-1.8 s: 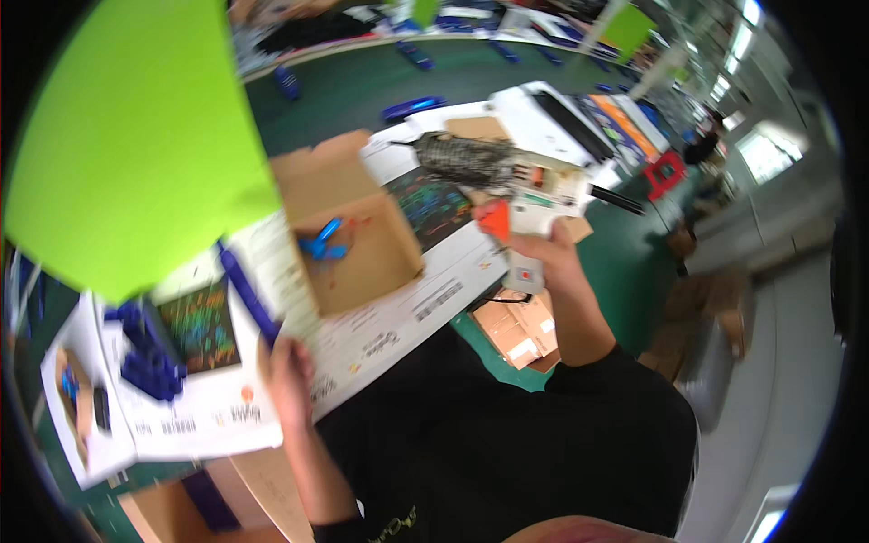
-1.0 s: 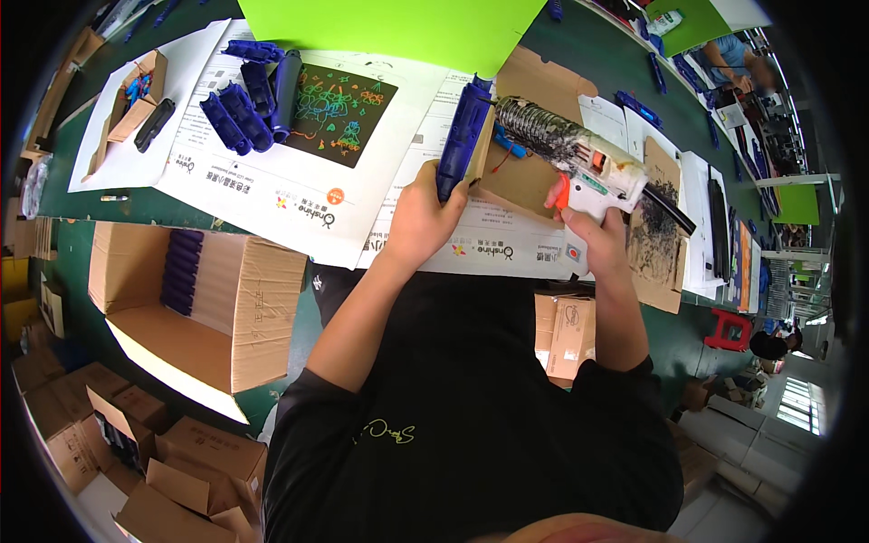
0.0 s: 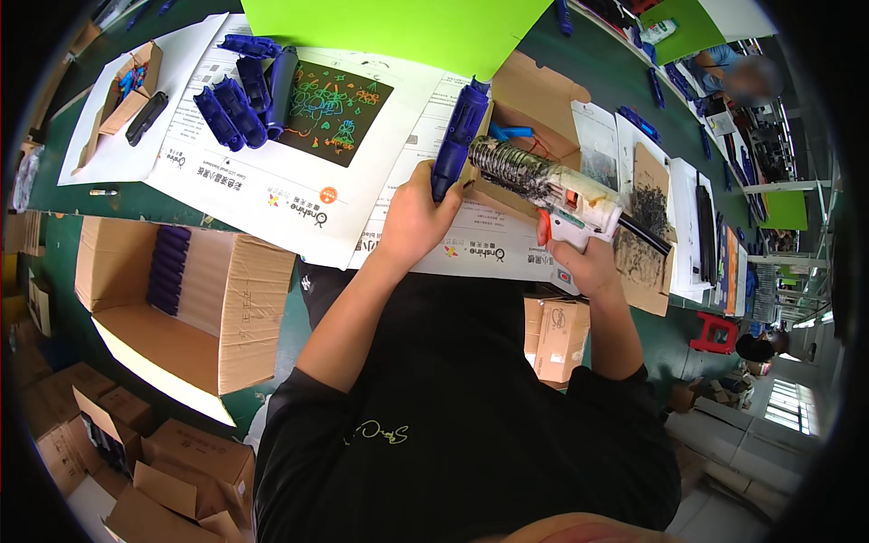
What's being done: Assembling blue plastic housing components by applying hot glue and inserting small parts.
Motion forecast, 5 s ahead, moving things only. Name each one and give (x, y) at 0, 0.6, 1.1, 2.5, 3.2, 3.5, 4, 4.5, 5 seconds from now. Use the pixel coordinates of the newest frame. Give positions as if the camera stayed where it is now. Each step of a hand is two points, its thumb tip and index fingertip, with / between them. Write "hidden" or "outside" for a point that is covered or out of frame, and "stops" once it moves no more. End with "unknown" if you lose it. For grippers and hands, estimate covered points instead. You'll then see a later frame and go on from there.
hot glue gun: (559, 193) (571, 164) (562, 186) (603, 144) (657, 244) stops
blue battery with red wire: hidden hidden hidden hidden (515, 131) (515, 131) (507, 123) (486, 130) (472, 130)
right hand: (555, 245)/(546, 222) (560, 219)/(556, 197) (558, 239)/(554, 221) (591, 200)/(581, 164) (674, 241)/(678, 252) (579, 156)/(574, 142) (522, 129)/(517, 111) (496, 121)/(483, 102) (470, 130)/(477, 109)

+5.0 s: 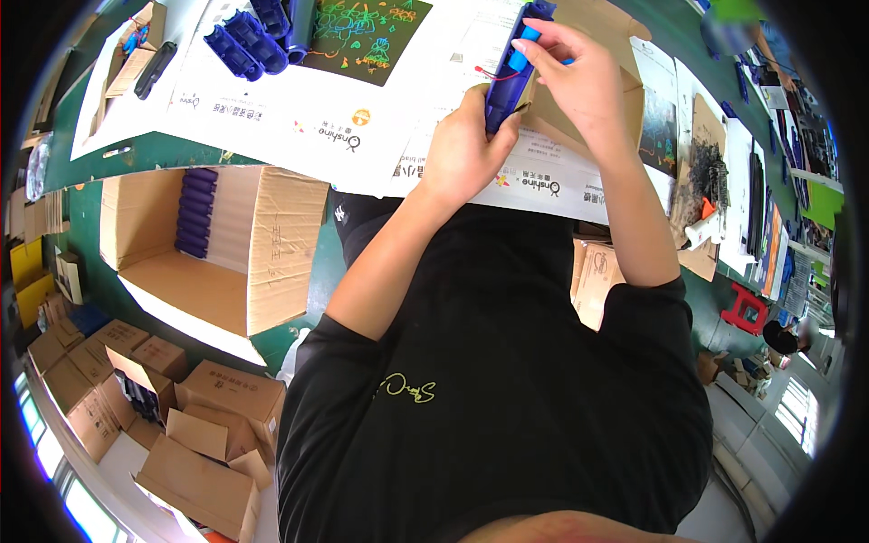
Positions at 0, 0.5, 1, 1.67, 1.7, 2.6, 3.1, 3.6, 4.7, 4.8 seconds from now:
hot glue gun: (711, 204) (711, 204) (711, 204) (711, 204) (711, 204) (706, 194) (711, 196) (759, 229) (711, 151) (695, 139)
dark blue plastic housing: (516, 65) (538, 21) outside (686, 32) stops
dark blue plastic housing: (300, 23) (300, 23) (300, 23) (300, 23) (300, 23) (300, 23) (300, 23) outside (447, 69) (448, 72)
blue battery with red wire: (524, 48) (546, 13) (626, 18) (688, 33) stops
left hand: (515, 121)/(489, 100) (514, 131)/(492, 72) (456, 131)/(454, 105) (444, 114)/(445, 97) (435, 106)/(436, 90) outside outside (367, 25)/(326, 17) (416, 53)/(450, 77) (425, 57)/(454, 83)
right hand: (521, 47)/(528, 27) outside outside/(625, 6) (746, 130)/(734, 130) (747, 151)/(735, 151) (695, 214)/(690, 240) (692, 219)/(700, 202) (735, 253)/(735, 237) (691, 222)/(688, 153) (680, 218)/(670, 144)

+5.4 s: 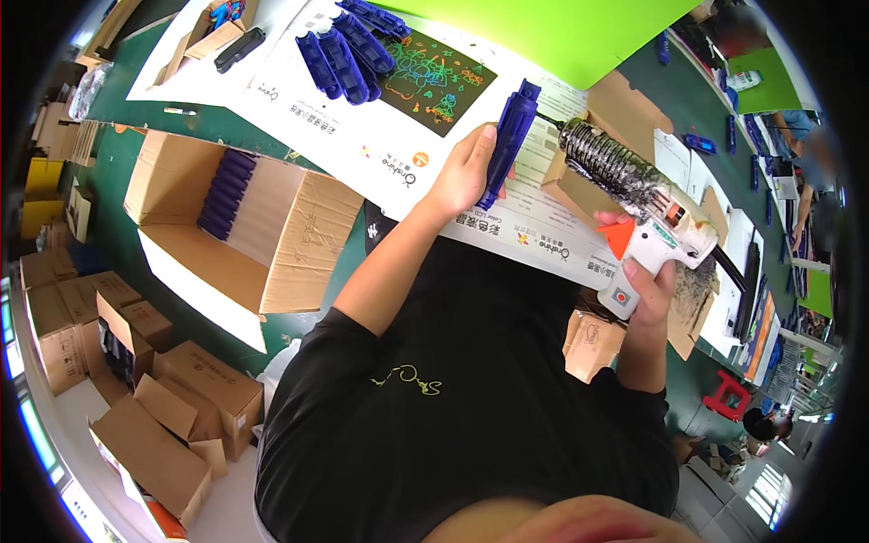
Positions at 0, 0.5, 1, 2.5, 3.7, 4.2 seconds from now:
hot glue gun: (649, 201) (628, 194) (589, 204) (564, 240) (566, 235) (569, 216)
dark blue plastic housing: (506, 145) (516, 140) (518, 136) (534, 145) stops
left hand: (492, 127)/(516, 152) (492, 127)/(513, 150) (485, 125)/(503, 151) (481, 129)/(498, 136) stops
right hand: (633, 267)/(630, 212) (610, 250)/(604, 206) (576, 233)/(575, 201) (569, 268)/(568, 247) (572, 264)/(573, 240) (570, 251)/(587, 219)

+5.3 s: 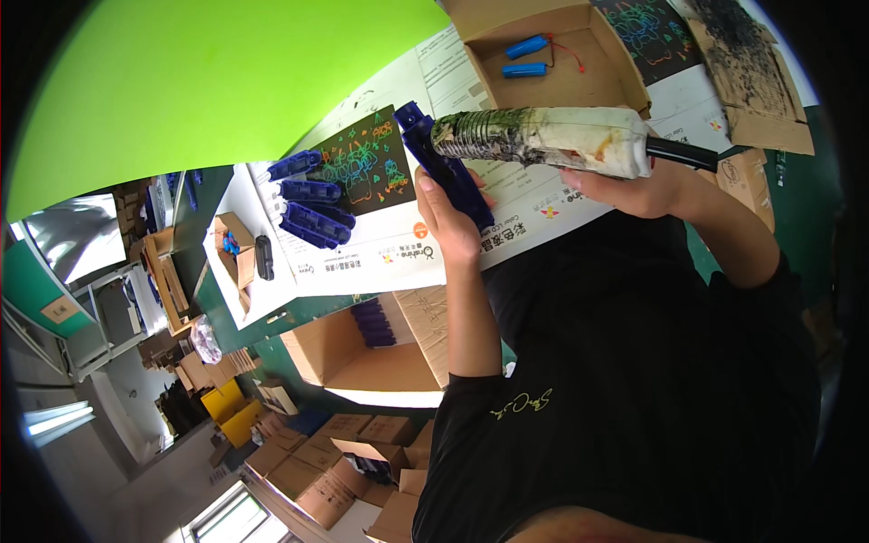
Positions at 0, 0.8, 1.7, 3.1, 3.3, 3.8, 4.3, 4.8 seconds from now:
hot glue gun: (554, 138) (551, 135) (559, 154) (552, 146) (558, 161) (546, 151) (553, 160) (536, 126)
right hand: (570, 183)/(567, 166) (568, 182)/(562, 139) (581, 198)/(569, 176) (575, 189)/(569, 157) (578, 207)/(567, 178) (570, 194)/(565, 167) (577, 204)/(568, 177) (564, 170)/(552, 132)

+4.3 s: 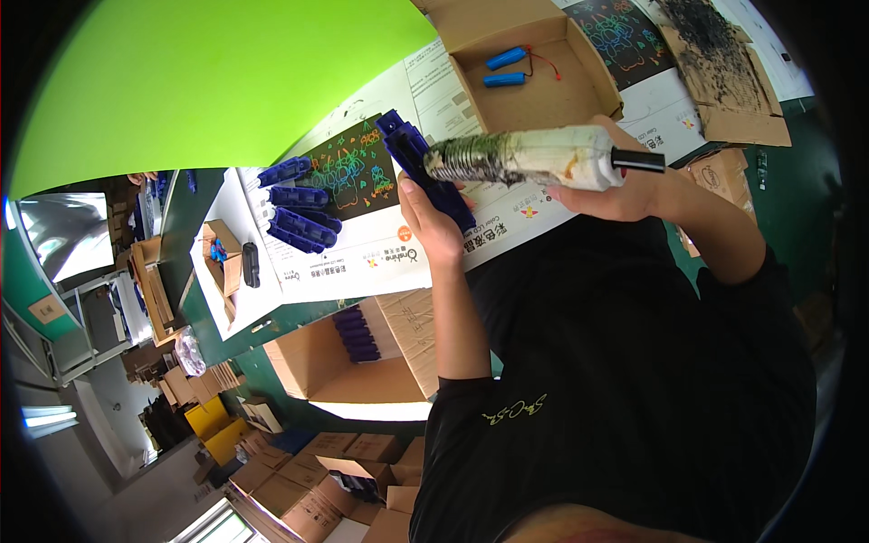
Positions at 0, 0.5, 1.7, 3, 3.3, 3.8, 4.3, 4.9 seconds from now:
hot glue gun: (530, 157) (513, 126) (521, 101) outside (506, 82) (500, 90) (494, 92) (469, 68)
dark blue plastic housing: (425, 170) (427, 172) (439, 165) (429, 163) (446, 156) (444, 157) (446, 155) (455, 150)
left hand: (401, 183)/(430, 165) (400, 185)/(432, 169) (407, 171)/(450, 161) (409, 163)/(438, 134) (417, 160)/(456, 135) (416, 157)/(458, 149) (419, 154)/(460, 148) (424, 155)/(464, 132)
right hand: (554, 197)/(545, 174) (540, 165)/(529, 132) (564, 142)/(552, 114) (717, 30)/(665, 20) (574, 97)/(536, 98) (566, 109)/(549, 113) (562, 108)/(545, 107) (538, 83)/(533, 89)

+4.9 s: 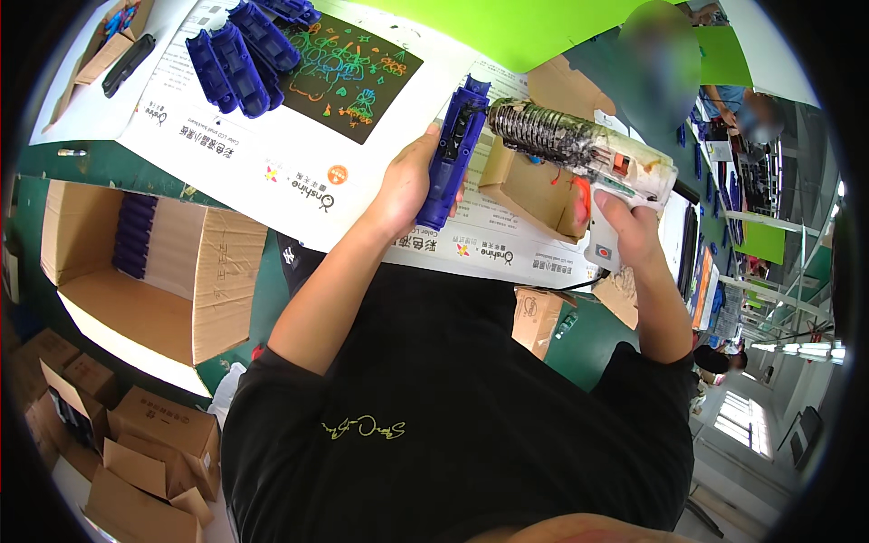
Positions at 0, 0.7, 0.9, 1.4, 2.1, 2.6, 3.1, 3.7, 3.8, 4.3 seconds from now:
hot glue gun: (597, 152) (598, 151) (603, 152) (705, 208) (643, 239) (649, 257) stops
dark blue plastic housing: (454, 152) (456, 154) (459, 153) (435, 142) (424, 149) (403, 150) (419, 146) (441, 149) (446, 152) (450, 158)
blue battery with red wire: (534, 150) (534, 150) (534, 150) (534, 150) (534, 150) (537, 146) (650, 169) (562, 178) (524, 171) (478, 153)
left hand: (431, 130)/(471, 147) (434, 130)/(471, 153) (439, 129)/(465, 164) (410, 123)/(457, 130) (402, 130)/(448, 133) (385, 131)/(420, 129) (401, 128)/(437, 127) (419, 133)/(457, 143) (421, 135)/(459, 158) (425, 137)/(460, 163)
right hand: (599, 197)/(584, 192) (597, 192)/(588, 172) (601, 199)/(594, 171) (705, 242)/(690, 220) (657, 248)/(662, 257) (517, 153)/(518, 147) (617, 161)/(612, 135) (545, 162)/(534, 137) (512, 156)/(505, 134) (465, 144)/(469, 122)

